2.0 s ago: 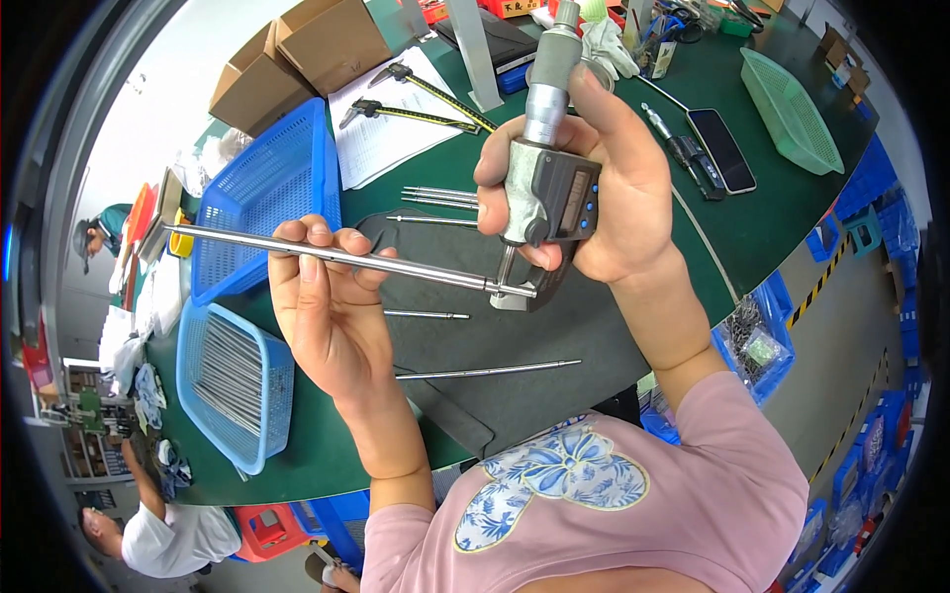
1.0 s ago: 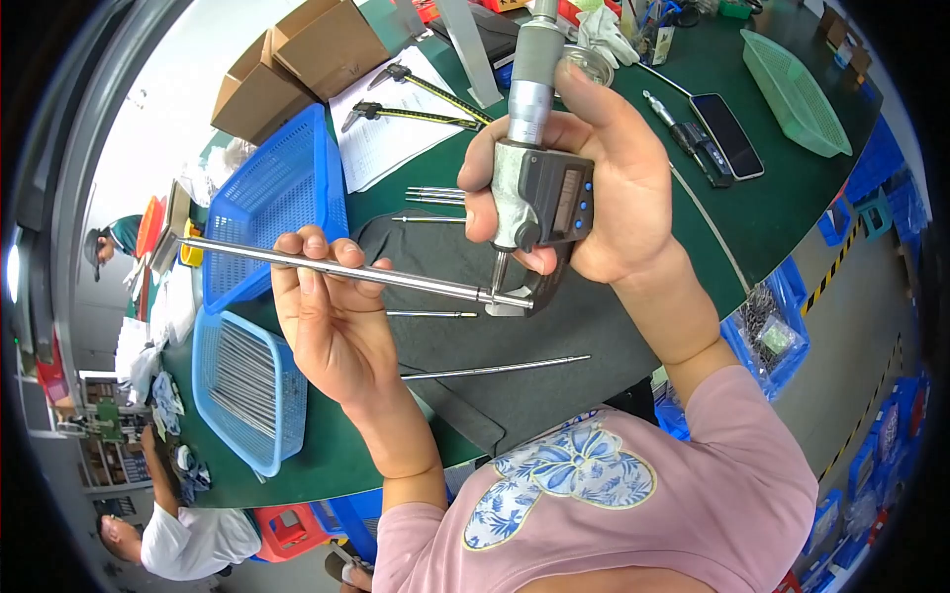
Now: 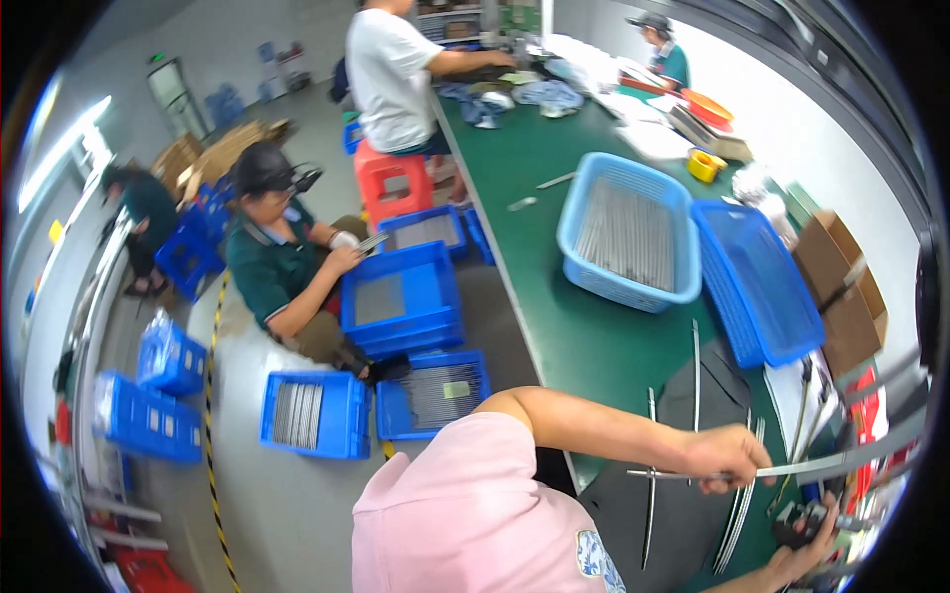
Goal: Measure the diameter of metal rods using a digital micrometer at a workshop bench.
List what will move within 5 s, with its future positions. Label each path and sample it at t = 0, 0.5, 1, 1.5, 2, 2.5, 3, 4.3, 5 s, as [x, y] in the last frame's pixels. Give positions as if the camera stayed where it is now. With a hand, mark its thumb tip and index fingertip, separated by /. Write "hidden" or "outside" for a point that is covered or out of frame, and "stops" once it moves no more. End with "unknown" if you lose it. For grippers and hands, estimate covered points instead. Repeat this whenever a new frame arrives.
digital micrometer: [809, 523] [807, 523] [804, 523] [801, 524] [788, 520] [809, 526] [807, 520] [814, 524] [807, 520]
steel rod: [742, 473] [727, 481] [728, 481] [798, 394] [781, 389] [796, 419] [793, 430] stops
left hand: [746, 480]/[765, 485] [718, 494]/[736, 499] [728, 488]/[747, 491] [793, 372]/[812, 434] [804, 444]/[807, 419] [797, 425]/[805, 408] [792, 440]/[801, 418] [789, 449]/[799, 425] unknown
right hand: [834, 509]/[832, 499] [829, 505]/[841, 485] [826, 501]/[822, 496] [830, 508]/[835, 490] [813, 507]/[821, 501] [839, 536]/[821, 498] [838, 524]/[824, 490] [846, 527]/[821, 499] [839, 520]/[821, 492]

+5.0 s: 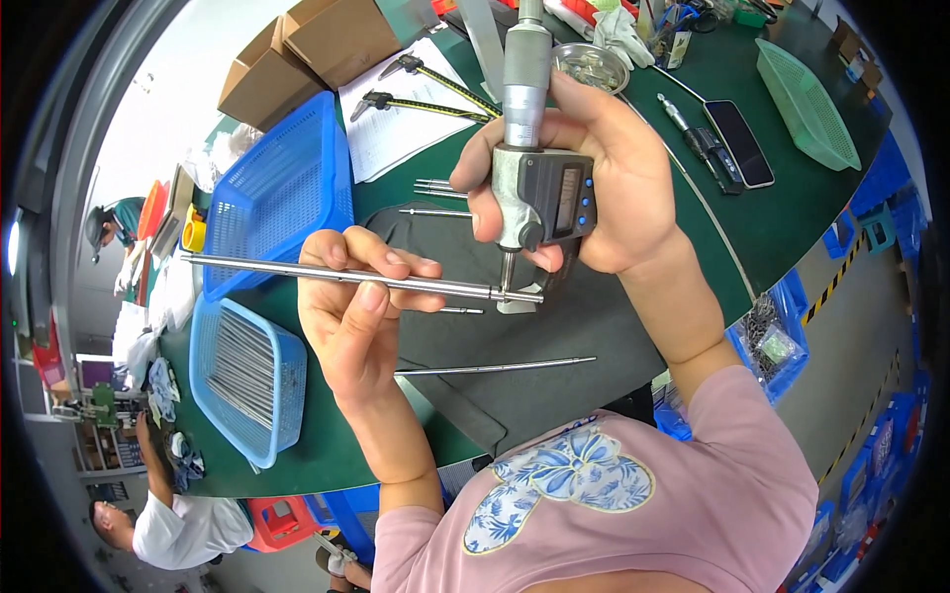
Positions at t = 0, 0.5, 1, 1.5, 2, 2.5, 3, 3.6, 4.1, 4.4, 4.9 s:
digital micrometer: [537, 181] [536, 180] [532, 182] [522, 175] [560, 147] [586, 147] [636, 122] [655, 122] [534, 166] [533, 176] [532, 179]
steel rod: [364, 275] [365, 279] [361, 280] [333, 286] [250, 331] hidden hidden hidden hidden hidden hidden
steel rod: [453, 213] [453, 213] [453, 213] [453, 213] [453, 213] [453, 213] [484, 249] [467, 251] [188, 396] [293, 310] [307, 297]
right hand: [560, 70]/[477, 163] [555, 70]/[475, 158] [550, 71]/[475, 154] [564, 64]/[471, 160] [591, 48]/[509, 109] [626, 43]/[524, 90] [698, 50]/[602, 24] [694, 47]/[614, 53] [578, 66]/[482, 139] [581, 73]/[475, 153] [574, 76]/[471, 159]

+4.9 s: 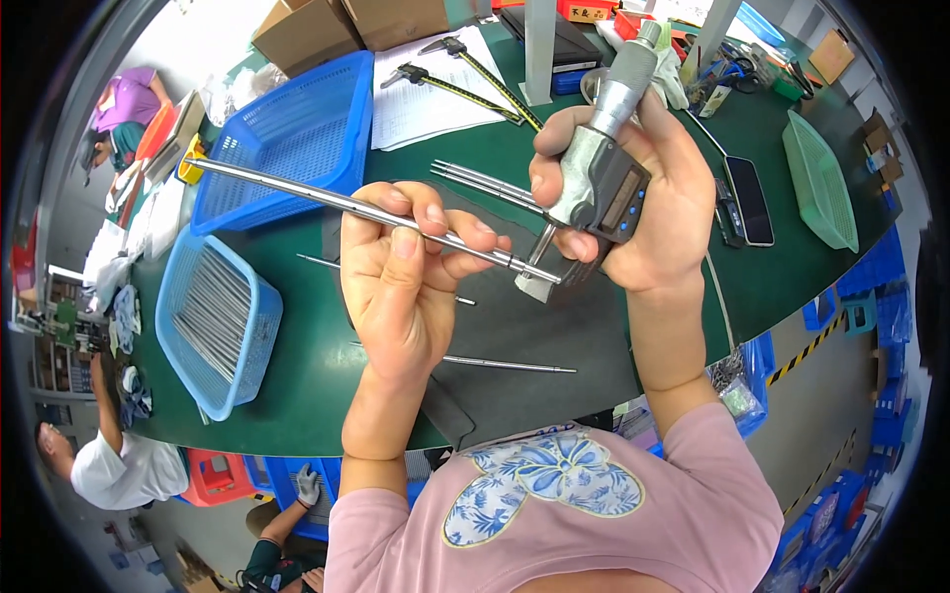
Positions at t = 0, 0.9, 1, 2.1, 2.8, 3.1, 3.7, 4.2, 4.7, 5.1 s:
digital micrometer: [600, 172] [603, 181] [605, 181] [601, 185] [597, 190] [601, 190] [599, 192] [587, 126] [633, 129] [618, 146]
steel rod: [378, 213] [384, 213] [385, 213] [417, 217] [446, 225] [453, 227] [471, 230] [349, 229] [416, 383] [335, 205]
left hand: [406, 230]/[406, 197] [425, 238]/[416, 201] [426, 238]/[417, 201] [418, 245]/[410, 210] [401, 255]/[389, 218] [407, 254]/[397, 220] [407, 254]/[400, 216] [379, 336]/[413, 286] [380, 394]/[449, 320] [420, 167]/[393, 135]
right hand: [663, 89]/[546, 134] [673, 83]/[547, 146] [673, 84]/[546, 148] [667, 96]/[558, 150] [663, 92]/[537, 146] [669, 93]/[536, 154] [651, 97]/[549, 164] [556, 103]/[544, 87] [623, 97]/[613, 73] [604, 95]/[601, 76]

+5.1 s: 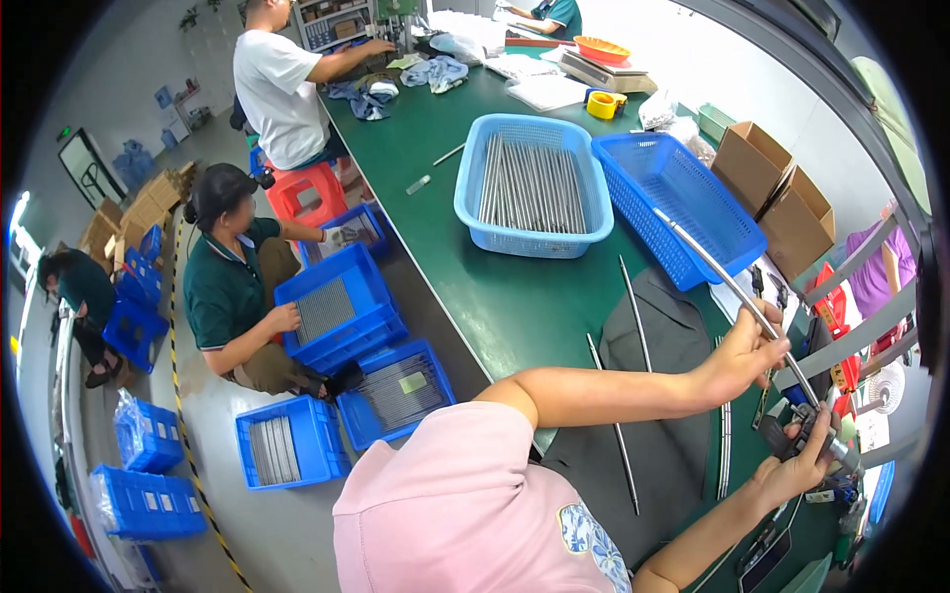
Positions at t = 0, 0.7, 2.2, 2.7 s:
steel rod: [750, 304] [767, 352] [764, 355] [760, 359]
left hand: [785, 347]/[780, 318] [772, 361]/[775, 341] [765, 373]/[766, 338] [762, 371]/[764, 336]
right hand: [826, 413]/[830, 405] [854, 443]/[823, 406] [848, 427]/[816, 403] [852, 428]/[815, 407]

